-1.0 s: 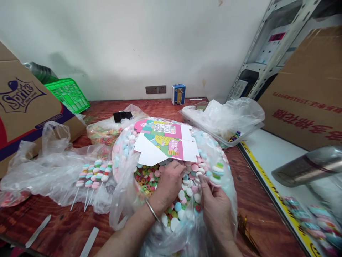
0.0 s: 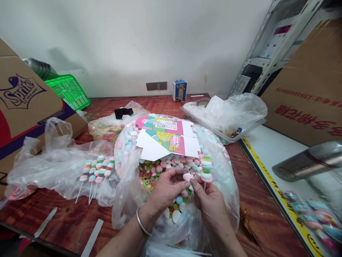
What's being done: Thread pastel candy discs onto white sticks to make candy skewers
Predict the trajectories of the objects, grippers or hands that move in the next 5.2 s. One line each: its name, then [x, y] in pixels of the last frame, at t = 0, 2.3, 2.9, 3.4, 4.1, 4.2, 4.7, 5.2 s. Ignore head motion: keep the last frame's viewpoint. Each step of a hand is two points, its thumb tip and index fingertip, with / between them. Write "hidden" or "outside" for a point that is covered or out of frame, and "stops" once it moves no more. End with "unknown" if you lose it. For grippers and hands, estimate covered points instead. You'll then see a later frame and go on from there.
candy skewer with green gummy layers: [206, 171] [69, 162] [95, 164] [87, 169] [85, 173] stops
white skewer stick with pastel candies: hidden hidden hidden hidden [205, 212] [213, 201] [201, 174] [217, 188]
pale pink candy disc: [188, 176] [67, 159] hidden hidden hidden hidden hidden hidden
left hand: [191, 180]/[188, 173] [78, 157]/[77, 155] [95, 164]/[91, 157] [91, 163]/[88, 157] [176, 199]/[178, 190] [168, 188]/[174, 182] [179, 172]/[184, 167] [189, 183]/[193, 178]
right hand: [192, 178]/[190, 179] [204, 209]/[199, 205] [198, 254]/[183, 245] unknown

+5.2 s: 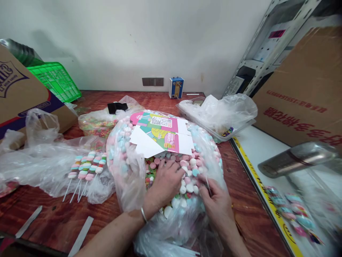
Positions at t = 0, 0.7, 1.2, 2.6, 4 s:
white skewer stick with pastel candies: [208, 185] hidden hidden [209, 195] [167, 203]
blue and white candy disc: hidden hidden hidden [167, 190] [157, 192]
left hand: [182, 180]/[186, 175] [155, 200]/[160, 189] [160, 193]/[165, 190] [169, 195]/[168, 186] [163, 196]/[157, 186]
right hand: [204, 183]/[199, 176] [204, 195]/[205, 185] [177, 202]/[179, 199] [193, 194]/[194, 185] [179, 233]/[175, 208]

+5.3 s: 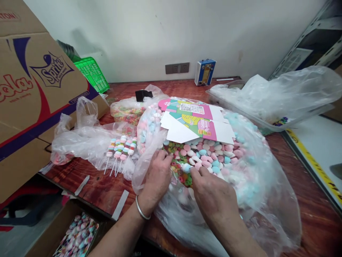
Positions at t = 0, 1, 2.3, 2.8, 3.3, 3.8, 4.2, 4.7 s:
white skewer stick with pastel candies: [185, 168] [179, 170] [214, 205] [229, 172] [237, 175] [234, 178] [229, 199] [225, 201]
blue and white candy disc: [186, 168] [179, 170] [214, 206] [230, 174] [239, 178] [236, 182] [234, 203] [228, 207]
pink candy disc: hidden hidden hidden hidden [229, 191] [226, 188] [204, 171] [207, 175]
left hand: [169, 162]/[175, 159] [168, 162]/[171, 162] [214, 194]/[223, 197] [216, 177]/[217, 177] [233, 193]/[232, 190] [234, 199]/[229, 183] [212, 176]/[201, 168] [210, 181]/[208, 171]
right hand: [201, 179]/[196, 178] [191, 180]/[187, 181] [218, 219]/[206, 217] [228, 179]/[227, 186] [235, 183]/[228, 182] [230, 189]/[221, 181] [239, 222]/[233, 202] [234, 224]/[227, 217]

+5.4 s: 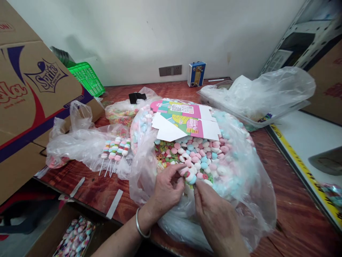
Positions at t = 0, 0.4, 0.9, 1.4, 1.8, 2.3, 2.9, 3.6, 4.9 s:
white skewer stick with pastel candies: [190, 177] [171, 163] [170, 163] [184, 172] [189, 180] [189, 181] [174, 180] [191, 173] [208, 163]
blue and white candy disc: [192, 179] [173, 164] [172, 165] [187, 175] [192, 183] [193, 186] [176, 186] [192, 178] [210, 168]
pink candy disc: [184, 171] [166, 159] [164, 158] [176, 166] [182, 171] [181, 172] [170, 173] [188, 168] [207, 156]
left hand: [181, 177]/[185, 163] [154, 155]/[159, 152] [156, 155]/[160, 154] [170, 157]/[169, 158] [176, 162]/[172, 162] [176, 164]/[175, 161] [169, 163]/[170, 159] [182, 163]/[189, 161] [206, 181]/[203, 176]
right hand: [198, 186]/[195, 192] [184, 173]/[181, 176] [179, 169]/[179, 176] [190, 184]/[191, 190] [198, 194]/[196, 199] [197, 197]/[194, 198] [187, 202]/[178, 186] [194, 184]/[188, 185] [204, 173]/[198, 169]

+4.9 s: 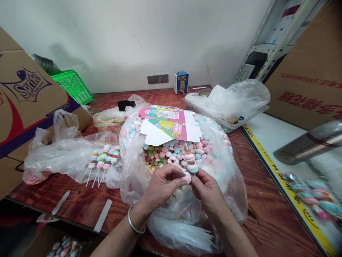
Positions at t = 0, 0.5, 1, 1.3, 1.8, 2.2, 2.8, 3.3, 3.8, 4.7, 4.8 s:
white skewer stick with pastel candies: [191, 163] [190, 166] [189, 187] [187, 188] [182, 180] [157, 197] [105, 154] [107, 152] [102, 160] stops
blue and white candy disc: [193, 168] [192, 172] [194, 194] [190, 194] [185, 188] [161, 209] hidden hidden hidden hidden hidden
pink candy disc: [190, 158] [189, 161] [185, 182] [183, 181] [181, 178] hidden hidden hidden hidden hidden hidden
pale pink candy disc: [186, 178] [179, 172] [172, 165] [175, 168] [176, 170] [147, 182] hidden hidden hidden hidden hidden
left hand: [188, 180]/[186, 176] [184, 176]/[180, 169] [176, 168]/[171, 163] [177, 172]/[176, 166] [175, 174]/[174, 168] [154, 179]/[156, 179] [112, 154]/[108, 148] [113, 152]/[109, 146] [110, 168]/[108, 163] [191, 199]/[191, 191] [193, 199]/[192, 189]
right hand: [188, 173]/[183, 170] [190, 178]/[185, 179] [194, 203]/[187, 193] [191, 204]/[189, 211] [187, 196]/[183, 203] [169, 213]/[161, 200] [186, 230]/[185, 235] [193, 231]/[185, 228] unknown

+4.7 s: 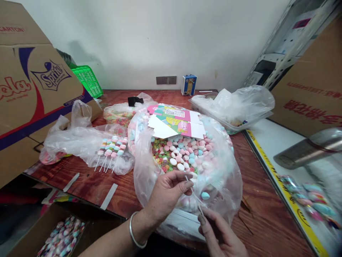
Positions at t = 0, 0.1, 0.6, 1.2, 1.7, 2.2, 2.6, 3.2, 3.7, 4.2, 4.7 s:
white skewer stick: hidden [199, 205] [211, 192] [219, 179] [212, 183] [206, 177] [191, 173] [190, 175] [172, 164] [168, 166] [169, 165]
white skewer stick: [191, 187] [193, 186] [197, 191] [204, 199] hidden hidden hidden hidden hidden hidden hidden
blue and white candy disc: [205, 195] [205, 195] [206, 194] [208, 184] [200, 180] [189, 167] [180, 159] [184, 165] [173, 165] [170, 167] [170, 166]
left hand: [193, 181]/[193, 176] [194, 182]/[194, 175] [185, 171]/[190, 170] [201, 168]/[199, 167] [197, 178]/[201, 171] [192, 172]/[192, 163] [184, 162]/[179, 157] [185, 170]/[186, 163] [157, 158]/[163, 151] [157, 159]/[160, 158] [157, 157]/[161, 155]

